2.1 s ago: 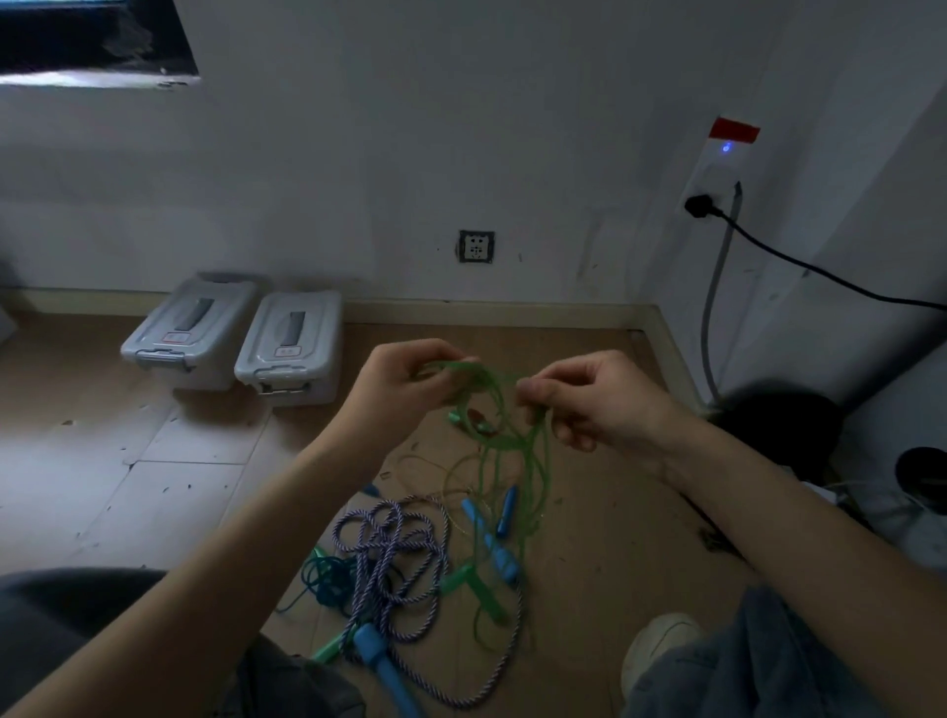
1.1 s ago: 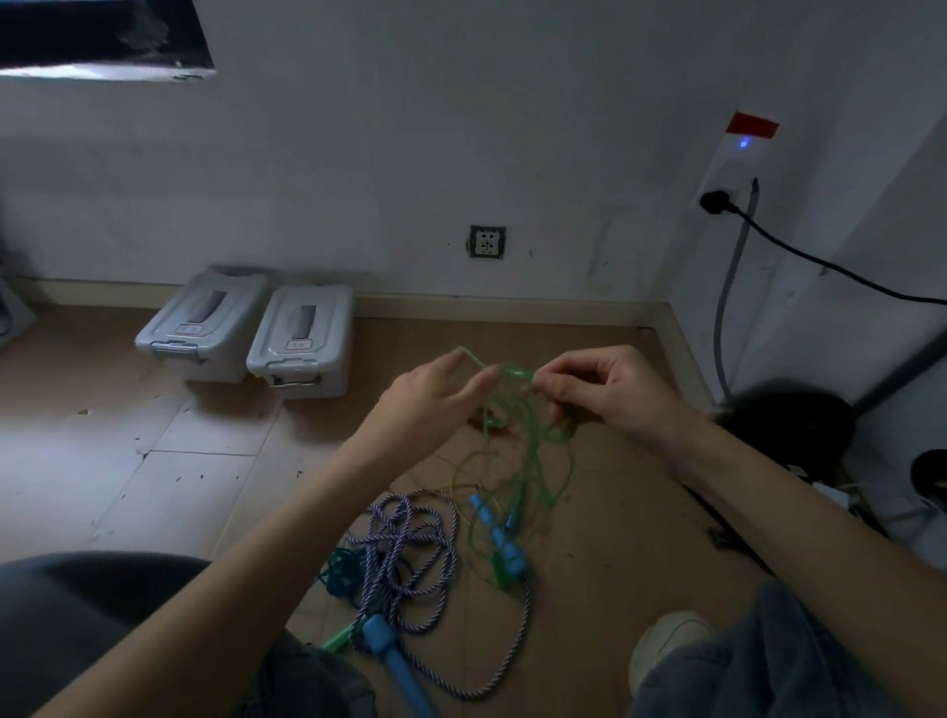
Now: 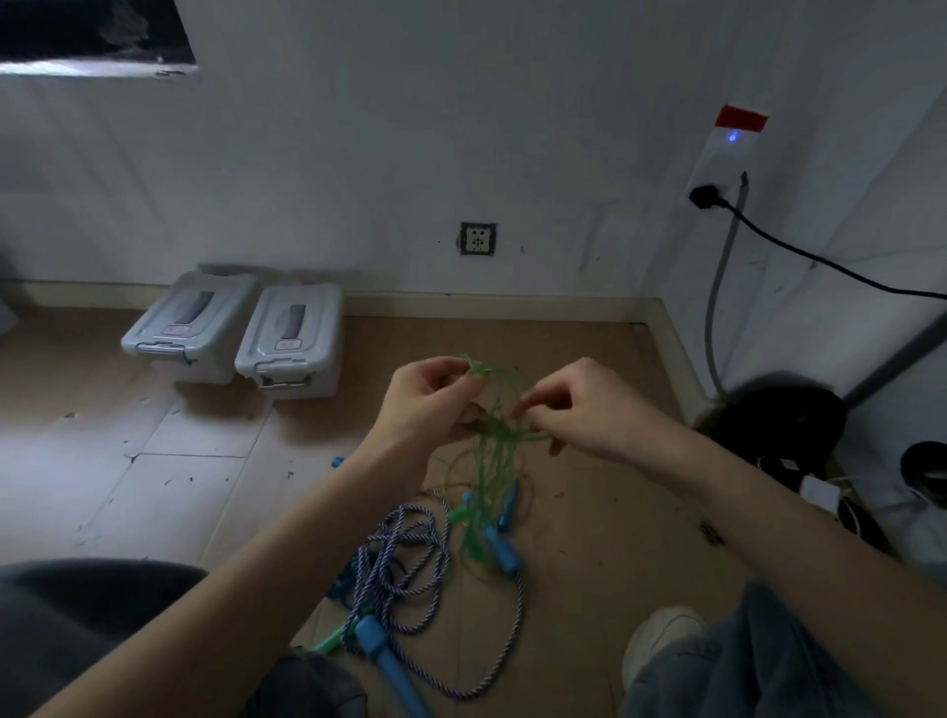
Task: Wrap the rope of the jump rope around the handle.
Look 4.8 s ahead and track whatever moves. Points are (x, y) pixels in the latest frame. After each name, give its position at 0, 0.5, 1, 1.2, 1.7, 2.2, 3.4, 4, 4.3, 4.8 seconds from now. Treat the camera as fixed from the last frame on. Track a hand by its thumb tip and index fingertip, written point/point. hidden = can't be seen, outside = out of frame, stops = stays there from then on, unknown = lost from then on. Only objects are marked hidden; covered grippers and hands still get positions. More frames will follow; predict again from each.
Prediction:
green jump rope: (497, 438) (491, 448) (502, 458) (505, 446) (490, 434) (466, 419) (459, 470) (474, 462) (463, 469) (471, 456)
left hand: (485, 376)/(492, 367) (487, 389)/(483, 388) (509, 445)/(512, 433) (496, 417)/(495, 407) (490, 402)/(490, 397) (448, 395)/(449, 409) (457, 438)/(457, 467) (466, 415)/(474, 438) (444, 448)/(454, 462) (490, 373)/(506, 422)
right hand: (514, 410)/(501, 422) (493, 401)/(496, 437) (517, 408)/(499, 404) (497, 413)/(515, 410) (501, 398)/(501, 398) (583, 310)/(569, 316) (581, 331)/(579, 335) (495, 404)/(494, 411) (547, 328)/(535, 345) (492, 429)/(485, 408)

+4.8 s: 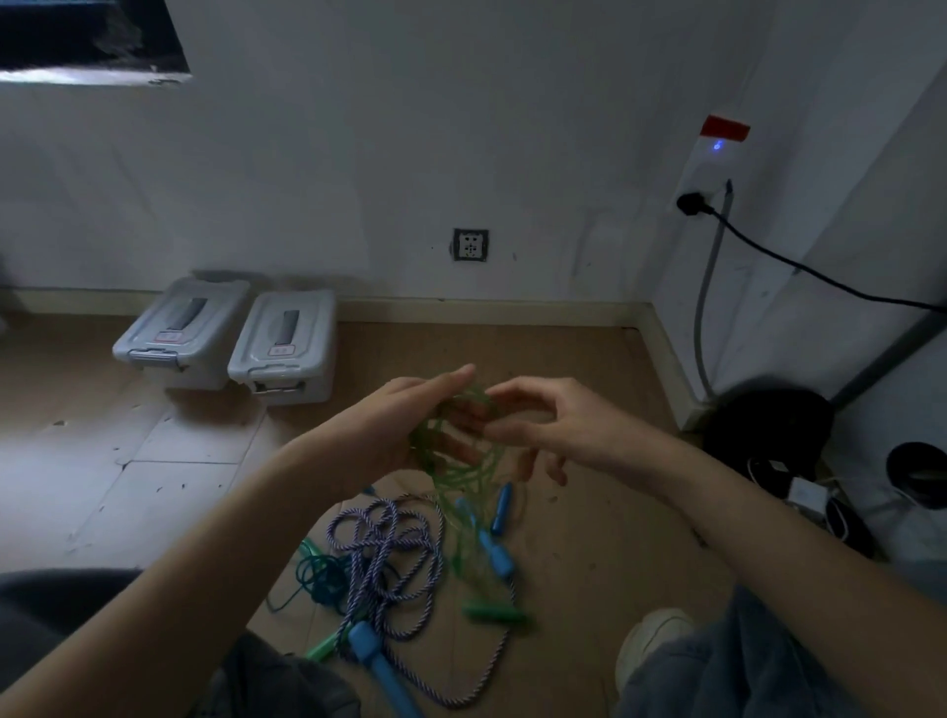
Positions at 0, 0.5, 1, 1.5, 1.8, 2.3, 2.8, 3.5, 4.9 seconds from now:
green jump rope: (462, 459) (529, 383) (467, 400) (463, 351) (442, 401) (509, 377) (543, 401) (503, 376) (467, 421)
left hand: (480, 377)/(496, 425) (411, 372)/(415, 375) (470, 384)/(476, 398) (365, 332)/(373, 347) (389, 316)/(414, 335) (382, 320)/(396, 337) (452, 380)/(450, 370) (433, 363)/(441, 363) (442, 321)/(477, 327)
right hand: (482, 432)/(476, 412) (580, 319)/(569, 339) (558, 319)/(547, 340) (564, 356)/(558, 353) (532, 414)/(523, 393) (555, 364)/(550, 360) (558, 328)/(546, 348) (597, 347)/(577, 365) (472, 412)/(499, 410)

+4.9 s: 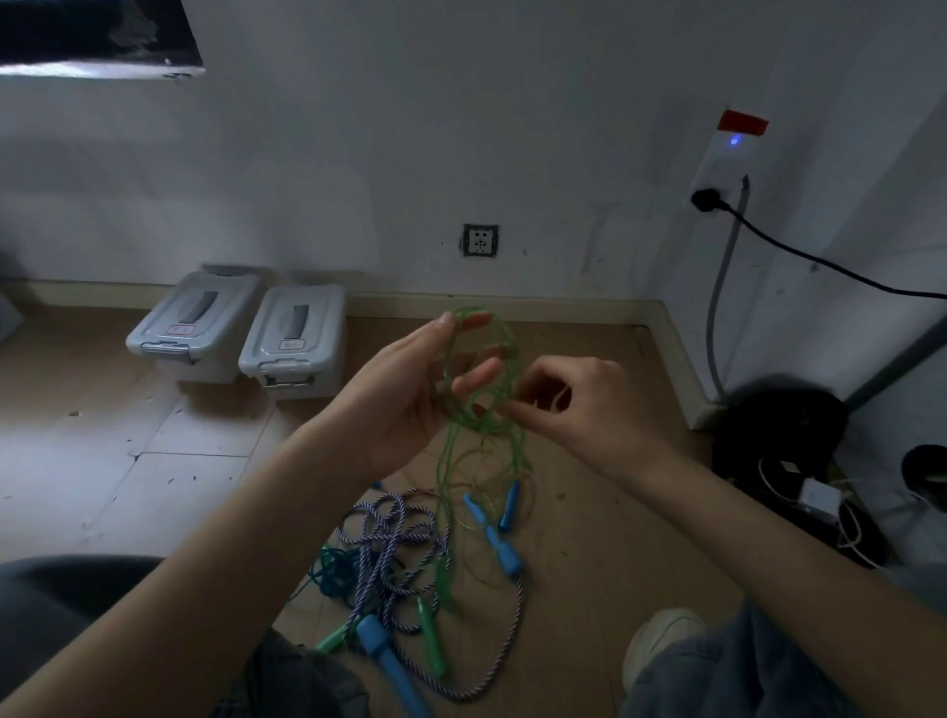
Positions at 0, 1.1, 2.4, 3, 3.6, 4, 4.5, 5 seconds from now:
green jump rope: (481, 417) (469, 394) (441, 407) (436, 495) (461, 477) (488, 434) (501, 427) (476, 403)
left hand: (457, 316)/(492, 323) (412, 375)/(424, 363) (401, 336)/(396, 358) (519, 402)/(510, 429) (512, 431)/(500, 456) (469, 440)/(487, 413) (460, 410)/(471, 408) (405, 396)/(405, 392)
right hand: (486, 408)/(512, 407) (623, 320)/(616, 318) (575, 374)/(579, 398) (487, 452)/(473, 416) (496, 472)/(474, 399) (546, 377)/(542, 403) (537, 398)/(518, 384) (598, 345)/(580, 352)

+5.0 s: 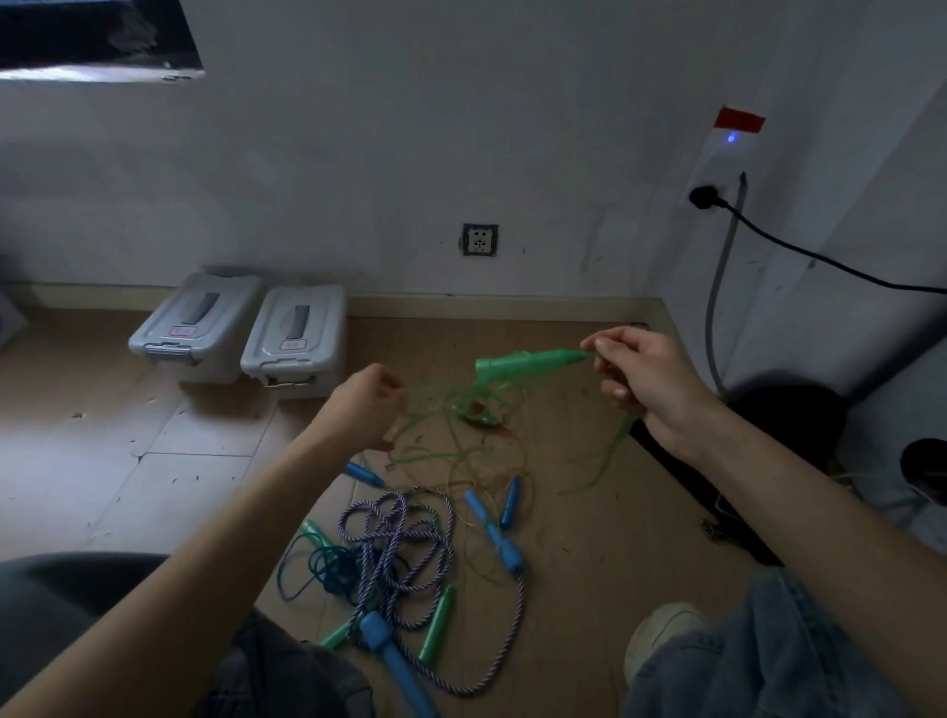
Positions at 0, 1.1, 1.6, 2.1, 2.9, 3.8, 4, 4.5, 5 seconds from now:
green jump rope: (476, 400) (499, 424) (498, 402) (547, 428) (522, 438) (474, 415) (491, 429) (523, 476) (484, 396)
left hand: (406, 393)/(406, 390) (466, 348)/(476, 346) (491, 356)/(486, 361) (462, 363)/(479, 336) (527, 403)/(516, 425) (374, 297)/(394, 319) (396, 339)/(414, 367) (506, 479)/(510, 469) (451, 355)/(468, 364)
right hand: (597, 341)/(579, 348) (541, 359)/(537, 368) (516, 383)/(518, 391) (553, 352)/(525, 341) (549, 382)/(552, 372) (537, 364)/(525, 383) (550, 353)/(541, 372) (554, 336)/(534, 358) (561, 348)/(541, 367)

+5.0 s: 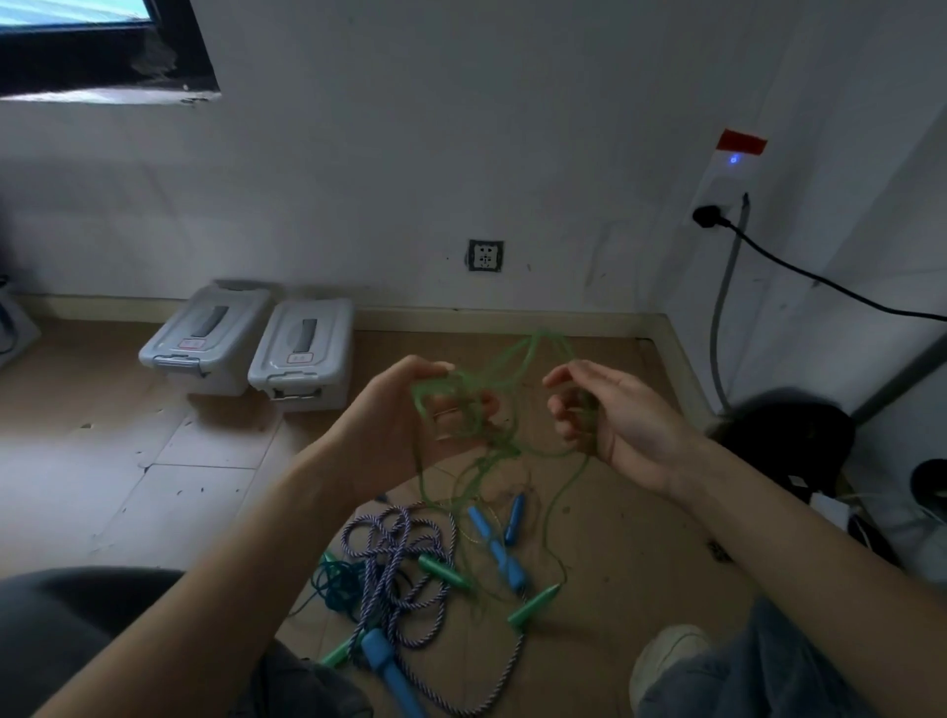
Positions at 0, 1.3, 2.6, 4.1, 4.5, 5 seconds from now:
green jump rope: (488, 415) (520, 448) (579, 444) (497, 444) (551, 408) (533, 427)
left hand: (457, 374)/(473, 383) (441, 442)/(434, 446) (428, 399)/(423, 415) (502, 409)/(507, 401) (452, 368)/(448, 403) (458, 382)/(457, 383)
right hand: (565, 367)/(545, 386) (607, 390)/(587, 397) (598, 319)/(577, 351) (513, 427)/(516, 422) (586, 343)/(582, 353) (556, 366)/(553, 374)

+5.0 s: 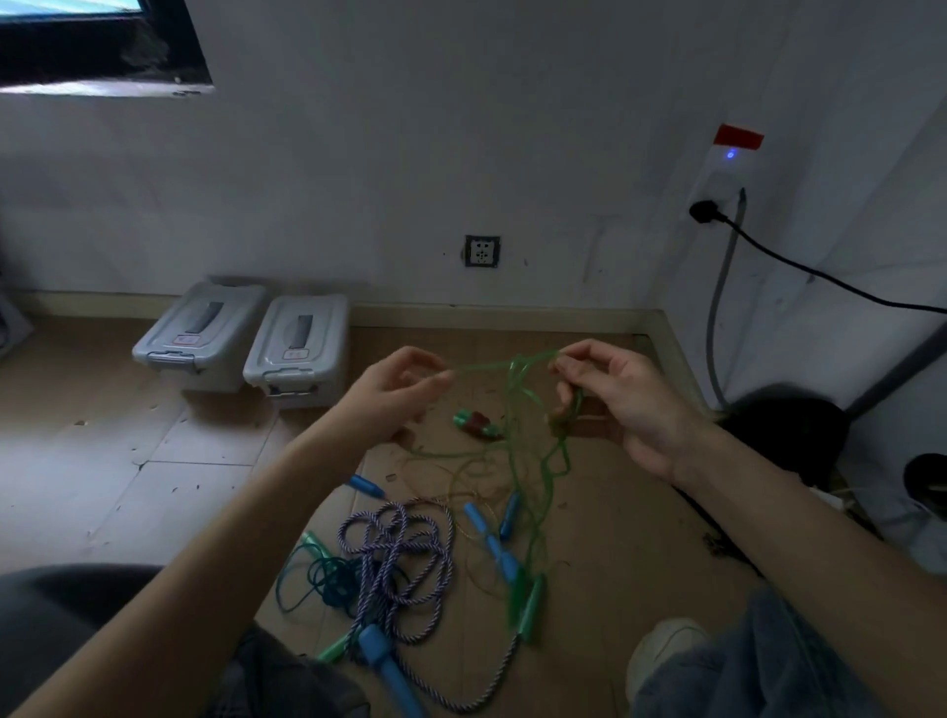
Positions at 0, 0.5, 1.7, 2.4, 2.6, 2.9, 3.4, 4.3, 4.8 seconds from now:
green jump rope: (530, 422) (510, 450) (472, 454) (530, 500) (440, 484) (429, 471) (441, 504) (430, 376) (462, 426)
left hand: (455, 378)/(453, 378) (490, 385)/(498, 402) (367, 360)/(369, 368) (471, 447)/(476, 454) (398, 451)/(399, 475) (467, 364)/(485, 388) (428, 447)/(413, 471) (421, 324)/(417, 320) (466, 369)/(467, 342)
right hand: (553, 361)/(549, 369) (526, 379)/(532, 388) (574, 360)/(587, 412) (555, 310)/(553, 367) (626, 285)/(610, 335) (541, 448)/(550, 372) (608, 310)/(595, 325) (567, 337)/(562, 346) (538, 339)/(532, 351)

